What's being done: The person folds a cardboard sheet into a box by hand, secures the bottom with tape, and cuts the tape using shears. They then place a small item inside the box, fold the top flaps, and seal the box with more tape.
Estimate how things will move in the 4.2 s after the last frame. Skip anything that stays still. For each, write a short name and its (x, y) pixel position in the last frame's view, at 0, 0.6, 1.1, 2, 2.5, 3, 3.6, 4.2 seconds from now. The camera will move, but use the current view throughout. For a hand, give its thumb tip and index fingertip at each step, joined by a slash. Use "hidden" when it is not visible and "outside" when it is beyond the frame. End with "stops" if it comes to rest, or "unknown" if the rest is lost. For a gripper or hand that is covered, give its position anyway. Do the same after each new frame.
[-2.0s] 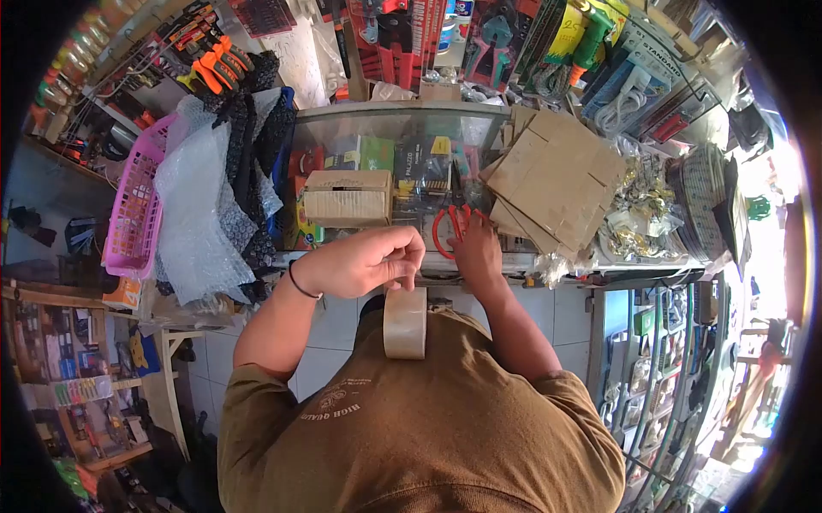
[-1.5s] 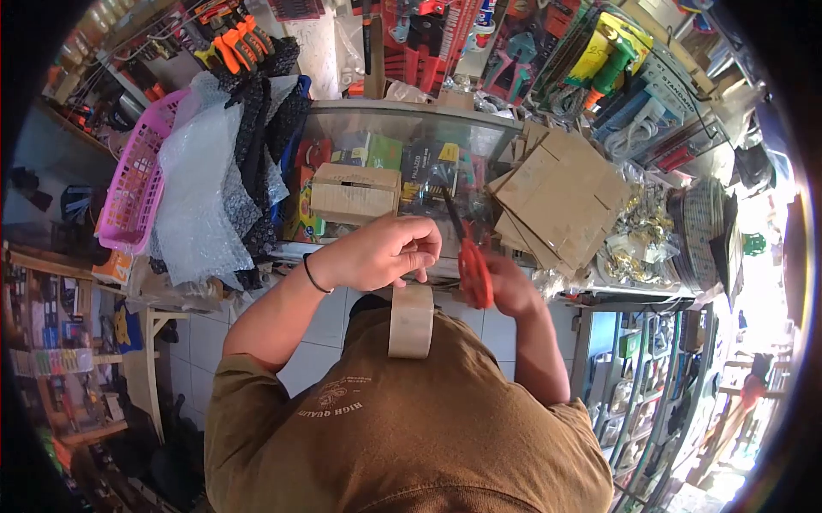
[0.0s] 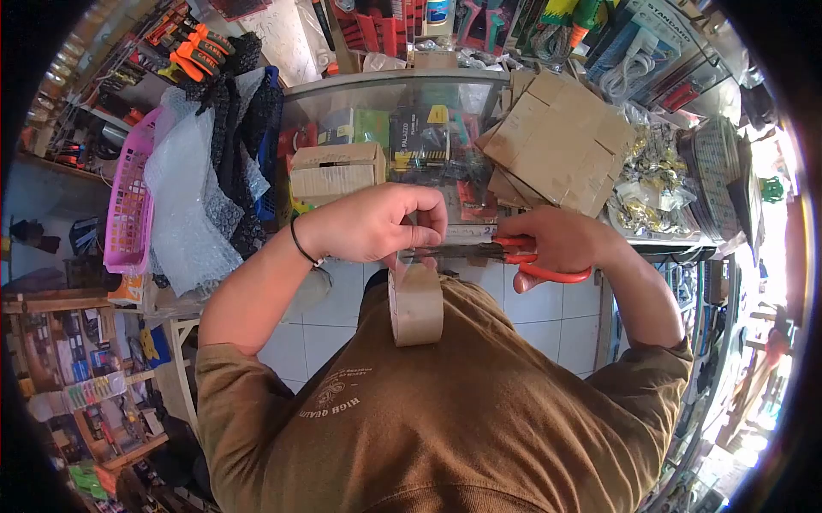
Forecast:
left hand: (438, 242)/(437, 238) (436, 246)/(436, 245) (442, 246)/(438, 244) (432, 238)/(430, 238) (433, 233)/(432, 231) (419, 243)/(434, 231) (425, 237)/(432, 224) (418, 246)/(426, 217)
right hand: (519, 293)/(508, 245) (514, 302)/(507, 252) (512, 297)/(522, 255) (505, 292)/(517, 254) (505, 283)/(515, 247) (506, 289)/(519, 251) (510, 287)/(511, 244) (502, 286)/(509, 245)

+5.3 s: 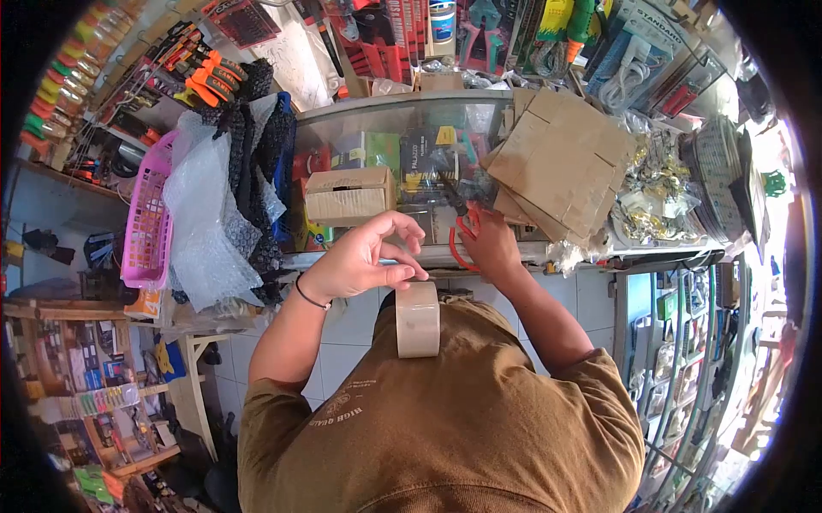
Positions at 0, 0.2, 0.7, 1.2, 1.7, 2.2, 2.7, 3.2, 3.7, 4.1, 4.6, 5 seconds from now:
roll of clear packing tape: (417, 321) (415, 321) (418, 322) (412, 329) (417, 322) (426, 256) (442, 205) (449, 208) stops
small scrap of clear tape: (389, 262) (386, 262) (392, 255) (390, 259) (352, 250) (330, 259) (342, 263) (397, 251) (408, 253) (417, 256) (437, 255) (443, 253)
left hand: (411, 273)/(420, 234) (408, 270)/(415, 235) (411, 263)/(412, 235) (403, 270)/(402, 241) (368, 255)/(370, 237) (337, 256)/(343, 247) (334, 262)/(359, 248) (374, 250)/(397, 239) (382, 247)/(392, 231) (407, 266)/(412, 250) (423, 259)/(429, 253) (436, 254)/(438, 249)
right hand: (461, 236)/(478, 210) (456, 229)/(471, 208) (417, 306)/(414, 279) (413, 305)/(418, 289) (417, 293)/(420, 280) (416, 286)/(426, 210) (412, 218)/(412, 184) (411, 252)/(413, 242) (427, 256)/(430, 248) (426, 256)/(425, 249) (437, 255)/(449, 239) (449, 258)/(456, 253)

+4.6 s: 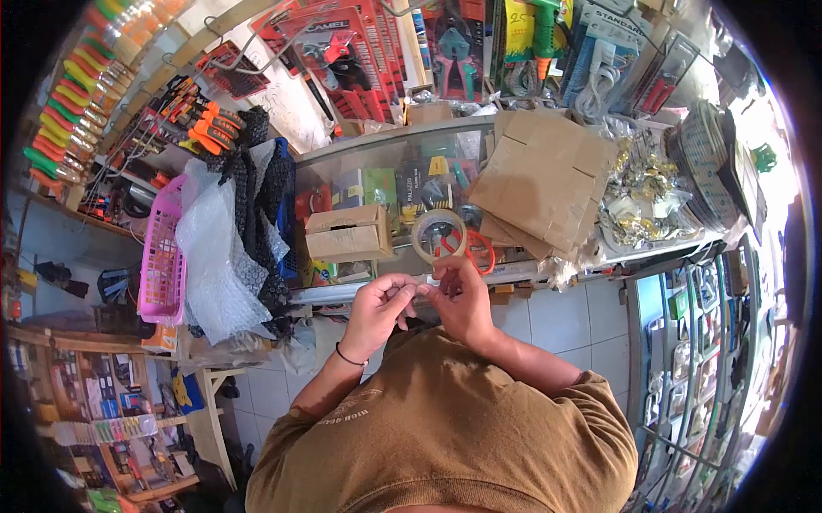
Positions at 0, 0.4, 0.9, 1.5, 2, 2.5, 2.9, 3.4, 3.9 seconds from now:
small scrap of clear tape: (425, 283) (432, 281) (564, 280) (558, 274) (541, 263) (555, 274) (565, 282) (573, 274) hidden
left hand: (412, 288)/(418, 282) (426, 283)/(428, 278) (429, 292)/(434, 289) (429, 289)/(435, 288) (427, 294)/(432, 292) (426, 295)/(432, 293) unknown
right hand: (425, 284)/(436, 268) (438, 285)/(443, 280) (566, 281)/(566, 282) (566, 274)/(572, 292) (524, 275)/(534, 266) (521, 284)/(524, 283) (567, 284)/(569, 287) (572, 275)/(565, 285) (481, 290)/(474, 290)

